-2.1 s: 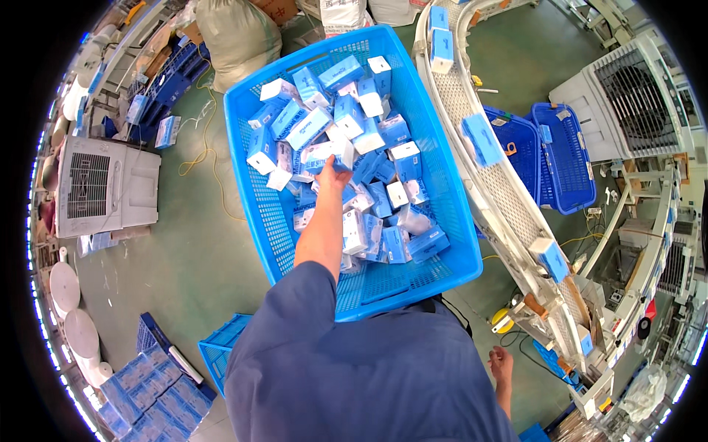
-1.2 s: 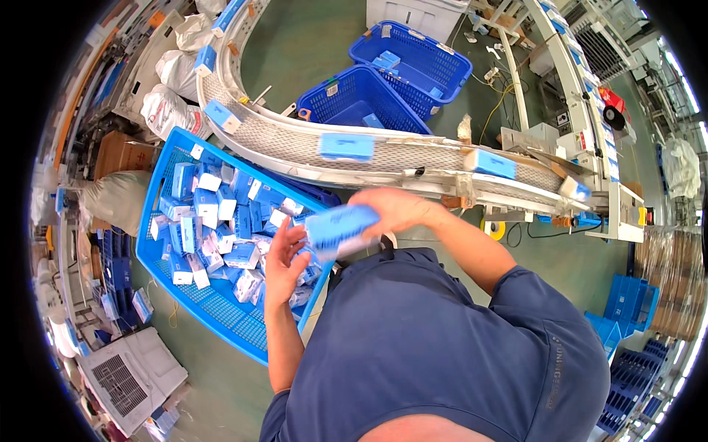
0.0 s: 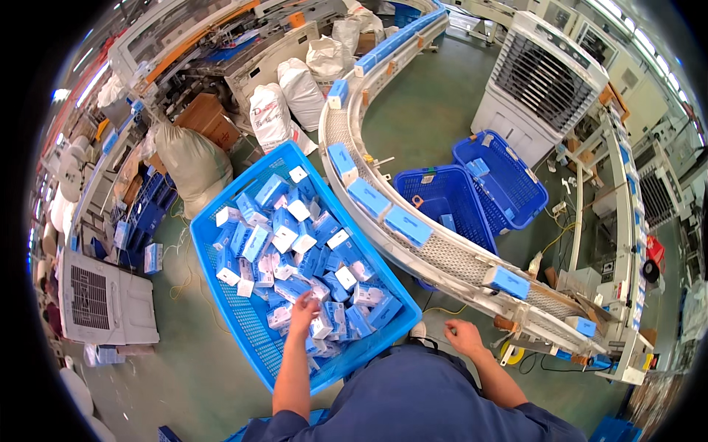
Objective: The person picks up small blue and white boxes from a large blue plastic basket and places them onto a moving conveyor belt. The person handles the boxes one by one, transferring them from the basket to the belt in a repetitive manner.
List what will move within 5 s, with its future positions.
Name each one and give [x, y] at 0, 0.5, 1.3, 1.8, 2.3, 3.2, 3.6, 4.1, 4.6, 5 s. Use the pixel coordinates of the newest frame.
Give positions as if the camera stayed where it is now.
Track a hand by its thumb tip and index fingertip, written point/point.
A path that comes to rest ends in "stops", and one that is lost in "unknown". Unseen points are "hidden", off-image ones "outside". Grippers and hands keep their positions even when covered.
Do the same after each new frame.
blue and white tissue pack: [228, 269] [228, 269] [247, 283] [357, 279] [387, 297] [379, 307] [423, 258] [451, 251] [369, 190] [369, 190]
blue and white tissue pack: [256, 242] [256, 242] [256, 242] [256, 242] [256, 242] [256, 242] [256, 242] [256, 242] [271, 257] [287, 254]
left hand: [317, 300]/[311, 293] [252, 271]/[241, 260] [255, 298]/[236, 287] [368, 311]/[331, 281] [389, 327]/[364, 298] [376, 297]/[369, 289] [354, 305]/[351, 294] [325, 315]/[326, 309] [287, 274]/[264, 267] [296, 276]/[276, 254]
right hand: [446, 331]/[446, 325] [482, 386]/[484, 385] [464, 355]/[465, 351] [381, 315]/[379, 293] [401, 325]/[403, 285] [406, 342]/[415, 305] [446, 290]/[459, 263] [451, 281]/[452, 267] [469, 352]/[472, 346] [479, 367]/[482, 364]

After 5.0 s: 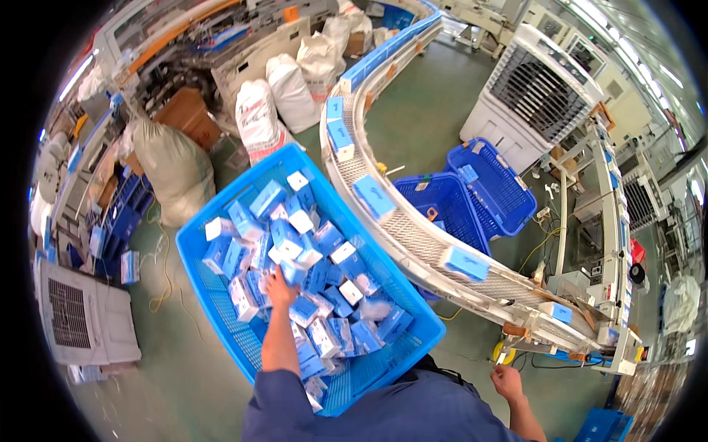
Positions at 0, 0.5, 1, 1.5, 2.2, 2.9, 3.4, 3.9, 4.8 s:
blue and white tissue pack: [288, 265] [379, 361] [396, 374] [499, 259] [490, 278] [490, 278] hidden hidden hidden
blue and white tissue pack: [304, 309] [304, 309] [304, 309] [304, 309] [304, 309] [283, 311] [332, 318] [422, 356] [494, 280]
left hand: [297, 288]/[274, 264] [384, 363]/[375, 343] [402, 367]/[395, 345] [369, 344]/[367, 334] [351, 335]/[348, 330] [290, 310]/[280, 310] [309, 319]/[319, 322] [366, 332]/[379, 335] [348, 345]/[370, 341]
right hand: [492, 374]/[494, 371] [410, 365]/[392, 337] [429, 370]/[418, 353] [503, 280]/[516, 260] [516, 299]/[519, 287] [499, 408]/[499, 406] [465, 357]/[467, 347] [448, 365]/[446, 340] [498, 290]/[505, 273]

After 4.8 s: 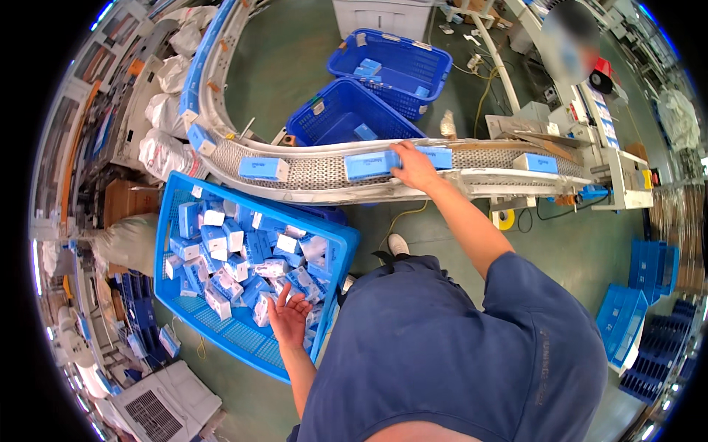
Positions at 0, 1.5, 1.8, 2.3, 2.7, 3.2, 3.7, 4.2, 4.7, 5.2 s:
blue and white tissue pack: [218, 301] [219, 297] [228, 299] [246, 296] [271, 250] [290, 233] [316, 258] [333, 272] [407, 147] [374, 162]
left hand: [268, 299]/[289, 285] [239, 295]/[214, 297] [248, 300]/[227, 297] [262, 295]/[235, 301] [269, 257]/[248, 255] [286, 265]/[263, 256] [318, 284]/[289, 249] [332, 293]/[314, 255] [310, 287]/[286, 264] [303, 291]/[289, 282]
right hand: [393, 169]/[393, 147] [452, 277]/[456, 268] [447, 272]/[450, 263] [448, 263]/[452, 256] [358, 250]/[350, 225] [312, 248]/[306, 224] [332, 256]/[318, 202] [354, 276]/[333, 253] [421, 155]/[420, 133] [422, 196]/[423, 187]

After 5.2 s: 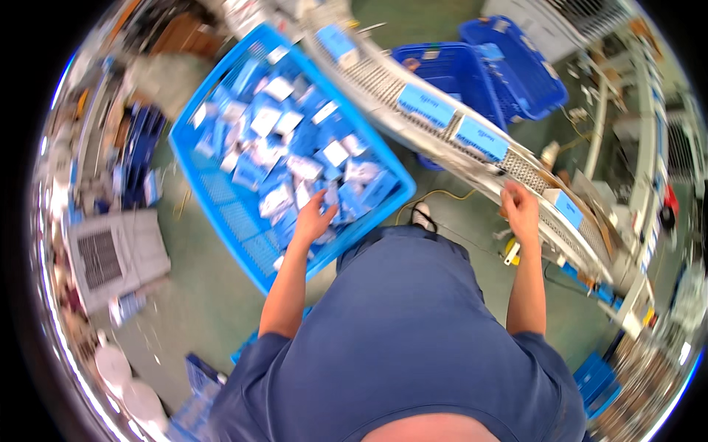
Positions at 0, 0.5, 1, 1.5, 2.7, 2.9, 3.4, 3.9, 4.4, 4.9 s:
blue and white tissue pack: [277, 200] [280, 200] [288, 203] [340, 206] [541, 181] [499, 150] [499, 150] [499, 150] hidden hidden
blue and white tissue pack: [304, 194] [304, 194] [304, 194] [304, 194] [304, 194] [304, 194] [312, 200] [316, 194] [387, 210] [383, 210]
left hand: [335, 209]/[323, 192] [288, 216]/[271, 199] [292, 223]/[274, 204] [337, 232]/[320, 197] [345, 217]/[337, 185] [321, 220]/[309, 198] [321, 210]/[301, 210] [324, 201]/[307, 202] [366, 243]/[358, 194] [362, 208]/[351, 180]
right hand: [503, 196]/[505, 189] [494, 291]/[495, 288] [491, 298]/[494, 295] [388, 216]/[395, 195] [516, 170]/[525, 155] [504, 192]/[507, 183] [487, 283]/[490, 279] [480, 267]/[483, 263] [409, 190]/[398, 188] [413, 221]/[408, 193]

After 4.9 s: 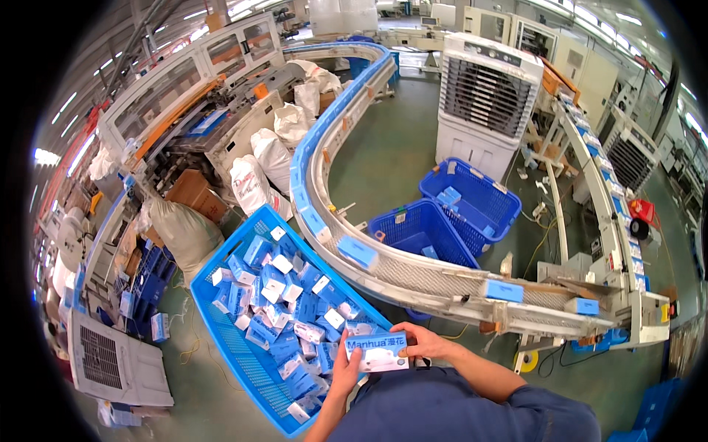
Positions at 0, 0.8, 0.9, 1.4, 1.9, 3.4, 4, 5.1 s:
blue and white tissue pack: [376, 351] [466, 268] [472, 272] [460, 261] [479, 261] hidden hidden hidden
left hand: [358, 351]/[347, 332] [345, 347]/[346, 336] [342, 348]/[345, 338] [333, 350]/[339, 345] [327, 351]/[335, 348] [316, 385]/[306, 381] [327, 387]/[318, 383] [327, 381]/[320, 376]
right hand: [399, 353]/[392, 334] [471, 289]/[480, 267] [479, 286]/[489, 266] [476, 271]/[482, 251] [491, 275]/[498, 259] [475, 373]/[474, 373] [476, 379]/[476, 378] [482, 344]/[483, 343]

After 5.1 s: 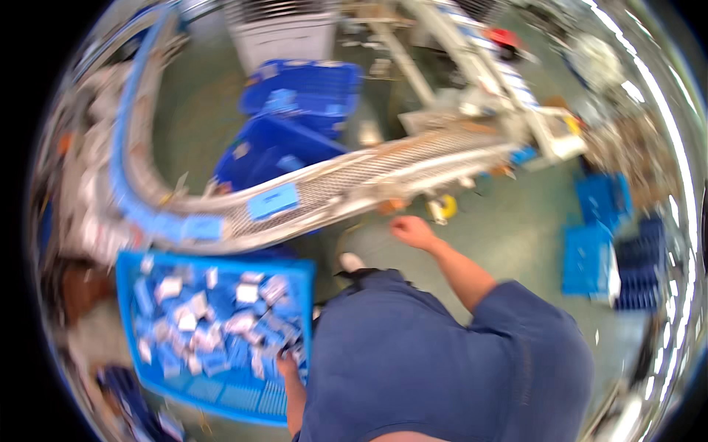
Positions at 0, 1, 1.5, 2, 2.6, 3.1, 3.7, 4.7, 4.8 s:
left hand: [291, 348]/[283, 347] [296, 340]/[294, 339] [302, 339]/[301, 338] [308, 338]/[304, 336] [302, 340]/[302, 341] [303, 342]/[295, 336] [300, 343]/[300, 345] [421, 365]/[423, 363] [417, 367]/[418, 365]
right hand: [399, 230]/[399, 227] [402, 262]/[403, 262] [410, 266]/[408, 266] [376, 260]/[376, 261] [514, 423]/outside [593, 383]/outside outside [297, 289]/[304, 280] [292, 297]/[302, 288]

